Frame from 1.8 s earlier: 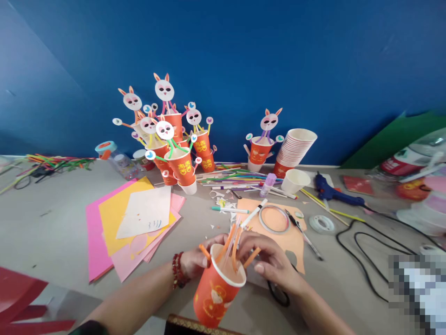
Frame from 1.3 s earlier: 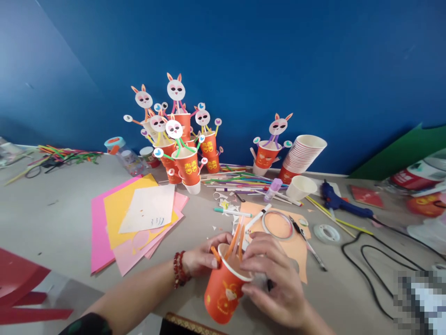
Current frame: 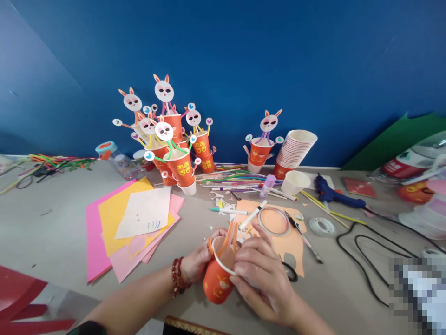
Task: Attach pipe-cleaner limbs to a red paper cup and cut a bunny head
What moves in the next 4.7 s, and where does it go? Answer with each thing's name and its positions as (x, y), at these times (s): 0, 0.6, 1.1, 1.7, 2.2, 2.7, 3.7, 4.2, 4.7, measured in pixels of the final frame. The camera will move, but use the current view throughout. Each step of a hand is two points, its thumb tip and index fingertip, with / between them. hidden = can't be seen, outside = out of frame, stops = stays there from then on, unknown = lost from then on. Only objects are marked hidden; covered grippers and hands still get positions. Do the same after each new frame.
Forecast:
red paper cup with orange straw limbs: (220, 274) (218, 269) (214, 268) (223, 263) (234, 270) (234, 266) (180, 250) (164, 295) (176, 305)
left hand: (211, 248)/(229, 242) (203, 239)/(234, 246) (199, 238)/(233, 246) (205, 219)/(243, 232) (231, 230)/(253, 244) (229, 227)/(248, 240) (161, 220)/(192, 214) (143, 254)/(183, 251) (152, 264)/(198, 255)
right hand: (237, 273)/(236, 280) (272, 250)/(270, 231) (259, 226)/(249, 222) (249, 230)/(242, 226) (245, 239)/(235, 227) (247, 249)/(235, 235) (265, 222)/(261, 219) (237, 274)/(231, 268) (229, 287)/(221, 299)

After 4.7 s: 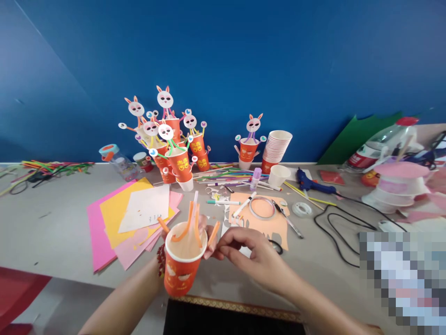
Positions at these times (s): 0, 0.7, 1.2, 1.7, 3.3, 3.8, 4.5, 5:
red paper cup with orange straw limbs: (183, 262) (194, 253) (194, 234) (197, 224) (196, 225) (151, 202) (195, 254) (212, 258)
left hand: (163, 230)/(199, 228) (174, 225)/(206, 228) (180, 211)/(204, 210) (186, 199)/(208, 204) (186, 200)/(207, 206) (119, 165)/(169, 170) (180, 218)/(213, 216) (193, 236)/(225, 227)
right hand: (224, 249)/(219, 257) (248, 233)/(253, 243) (293, 228)/(297, 243) (342, 246)/(340, 267) (294, 202)/(298, 223) (216, 230)/(215, 231) (257, 213)/(241, 229) (245, 244)/(242, 235)

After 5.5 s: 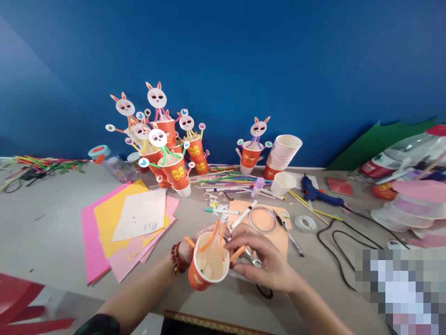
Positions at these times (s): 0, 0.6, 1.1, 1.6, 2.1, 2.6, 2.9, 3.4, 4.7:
red paper cup with orange straw limbs: (208, 263) (210, 258) (212, 257) (214, 256) (215, 255) stops
right hand: (235, 267)/(227, 250) (233, 260)/(229, 251) (241, 269)/(232, 251) (250, 253)/(234, 242) (247, 249)/(235, 240) (246, 246)/(235, 238) (245, 244)/(234, 237) (237, 252)/(232, 242) (247, 252)/(235, 240)

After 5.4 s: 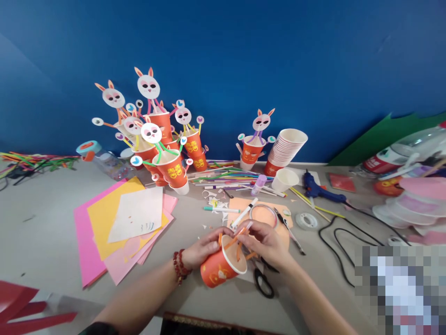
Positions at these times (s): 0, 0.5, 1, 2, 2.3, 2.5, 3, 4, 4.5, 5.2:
red paper cup with orange straw limbs: (222, 263) (222, 263) (214, 257) (212, 255) (213, 256) (213, 256) (220, 249) (224, 247) stops
left hand: (219, 244)/(235, 239) (219, 240)/(233, 238) (201, 229)/(229, 232) (202, 226)/(231, 227) (204, 226)/(233, 229) (204, 226)/(231, 227) (211, 229)/(225, 222) (213, 229)/(217, 228) (213, 231)/(215, 231) (213, 232)/(214, 233)
right hand: (240, 237)/(238, 238) (241, 236)/(238, 238) (265, 249)/(236, 234) (236, 257)/(233, 246) (236, 257)/(234, 252) (237, 256)/(234, 247) (233, 248)/(233, 242) (236, 243)/(233, 246) stops

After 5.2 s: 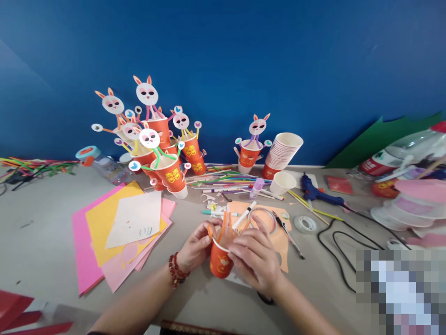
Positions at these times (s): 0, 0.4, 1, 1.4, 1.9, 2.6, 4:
red paper cup with orange straw limbs: (222, 255) (221, 256) (223, 261) (225, 266) (223, 268) (223, 269) (222, 253)
left hand: (210, 237)/(212, 238) (207, 235)/(209, 238) (210, 241)/(214, 242) (215, 246)/(219, 247) (214, 246)/(218, 247) (215, 244)/(218, 245) (208, 233)/(210, 233)
right hand: (234, 251)/(229, 253) (262, 253)/(271, 220) (251, 236)/(238, 229) (236, 241)/(238, 243) (236, 239)/(239, 244) (236, 239)/(237, 242) (229, 251)/(227, 225)

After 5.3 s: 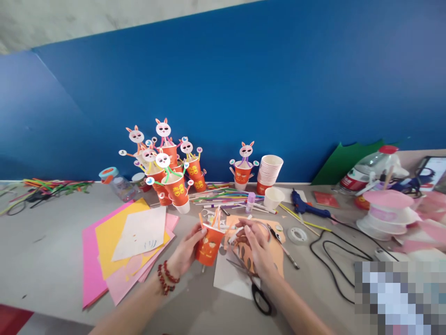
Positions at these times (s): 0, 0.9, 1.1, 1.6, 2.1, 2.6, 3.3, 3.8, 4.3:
red paper cup with orange straw limbs: (210, 244) (186, 249) stops
black-handled scissors: (252, 278) (252, 278) (252, 278) (252, 278) (252, 278) (252, 278) (252, 278) (252, 278) (264, 274)
left hand: (207, 228)/(211, 224) (176, 234)/(174, 221) (193, 256)/(199, 244) (221, 297)/(229, 281) (233, 289)/(233, 281) (234, 273)/(236, 278) (231, 282)/(239, 276) (228, 277)/(235, 284) (254, 292)/(258, 290)
right hand: (245, 225)/(240, 221) (274, 244)/(271, 244) (267, 275)/(264, 272) (257, 274)/(254, 274) (261, 269)/(259, 274) (273, 281)/(264, 279) (270, 275)/(267, 280) (275, 292)/(266, 270) (274, 278)/(272, 273)

